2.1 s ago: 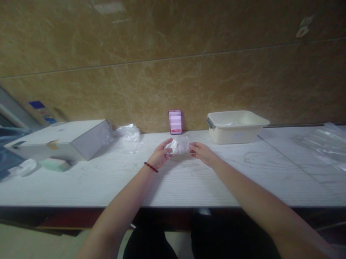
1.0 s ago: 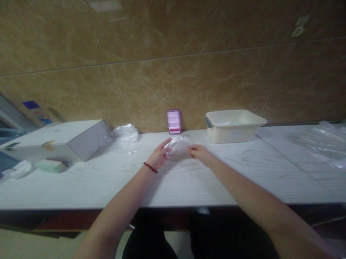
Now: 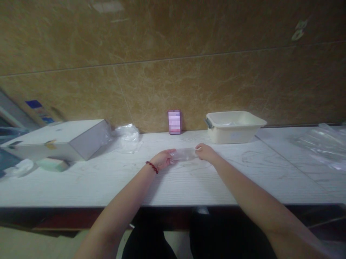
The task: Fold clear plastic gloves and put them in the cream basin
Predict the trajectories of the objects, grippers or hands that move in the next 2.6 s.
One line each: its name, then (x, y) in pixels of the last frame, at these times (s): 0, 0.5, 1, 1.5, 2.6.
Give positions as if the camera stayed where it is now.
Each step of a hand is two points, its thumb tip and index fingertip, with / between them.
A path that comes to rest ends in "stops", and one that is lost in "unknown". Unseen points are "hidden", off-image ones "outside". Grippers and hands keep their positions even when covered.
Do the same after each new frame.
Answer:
clear plastic glove: (184, 154) (175, 158) (180, 156) (179, 142) (190, 139)
left hand: (174, 159)/(178, 151) (177, 160)/(182, 151) (175, 158)/(177, 149) (170, 148)/(169, 137) (174, 146)/(176, 141)
right hand: (195, 151)/(195, 149) (177, 158)/(177, 151) (187, 155)/(188, 148) (177, 148)/(173, 158) (194, 141)/(193, 142)

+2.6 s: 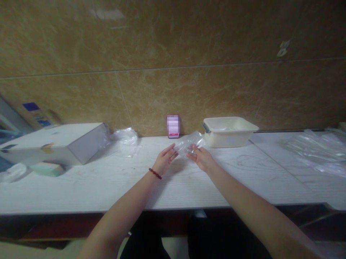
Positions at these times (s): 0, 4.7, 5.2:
left hand: (174, 150)/(175, 145) (181, 169)/(188, 165) (181, 169)/(187, 165)

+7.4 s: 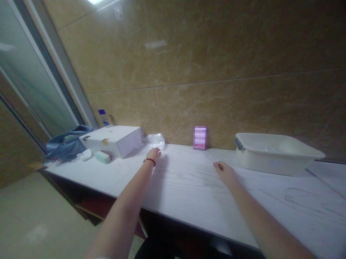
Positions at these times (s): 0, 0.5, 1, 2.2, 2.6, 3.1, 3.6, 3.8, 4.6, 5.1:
clear plastic glove: hidden hidden (156, 146) (176, 154) (183, 163) (198, 168) (207, 176) (205, 173) (206, 165) (203, 146)
left hand: (161, 153)/(161, 151) (161, 153)/(161, 154) (153, 149)/(152, 150) (164, 143)/(165, 140) (173, 150)/(173, 146) (174, 155)/(180, 152) (188, 157)/(189, 154) (185, 161)/(188, 150) (194, 142)/(192, 142) (192, 125)/(190, 125)
right hand: (215, 163)/(216, 168) (214, 163)/(217, 167) (215, 164)/(217, 166) (203, 164)/(199, 163) (201, 163)/(200, 162) (212, 155)/(206, 152) (217, 154)/(217, 153) (217, 149)/(218, 149) (212, 136)/(211, 138) (217, 128)/(216, 127)

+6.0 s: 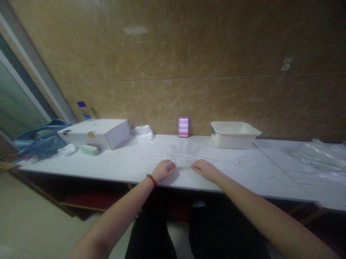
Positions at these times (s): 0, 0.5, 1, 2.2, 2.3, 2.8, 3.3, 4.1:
left hand: (174, 169)/(175, 169) (182, 170)/(179, 167) (193, 181)/(190, 169) (185, 171)/(185, 164) (176, 160)/(176, 155) (172, 151)/(170, 146) (170, 153)/(169, 146) (165, 150)/(164, 145)
right hand: (193, 168)/(191, 168) (192, 172)/(192, 173) (191, 164)/(188, 165) (182, 149)/(180, 148) (185, 156)/(183, 153) (184, 166)/(183, 157) stops

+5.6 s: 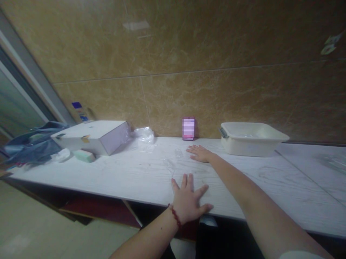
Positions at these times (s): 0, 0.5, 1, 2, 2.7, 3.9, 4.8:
clear plastic glove: (187, 164) (186, 164) (187, 164) (187, 164) (186, 165) (182, 169) (180, 167)
left hand: (212, 207)/(207, 186) (211, 211)/(208, 191) (208, 214)/(207, 191) (190, 175)/(193, 164) (177, 155)/(177, 148) (167, 162)/(165, 160) (170, 163)/(169, 154)

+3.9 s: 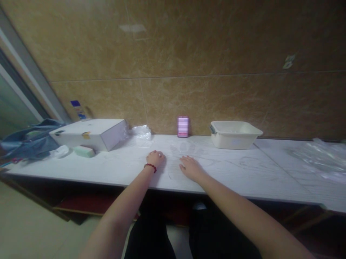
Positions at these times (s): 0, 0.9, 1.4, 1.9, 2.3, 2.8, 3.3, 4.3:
left hand: (164, 155)/(162, 155) (166, 156)/(166, 148) (169, 161)/(168, 152) (168, 158)/(169, 157) (170, 161)/(171, 159) stops
right hand: (181, 165)/(180, 159) (174, 156)/(171, 150) (172, 151)/(170, 151) (183, 157)/(180, 159) (185, 158)/(180, 160) (185, 157)/(180, 159) (182, 157)/(177, 157) (182, 159)/(179, 160)

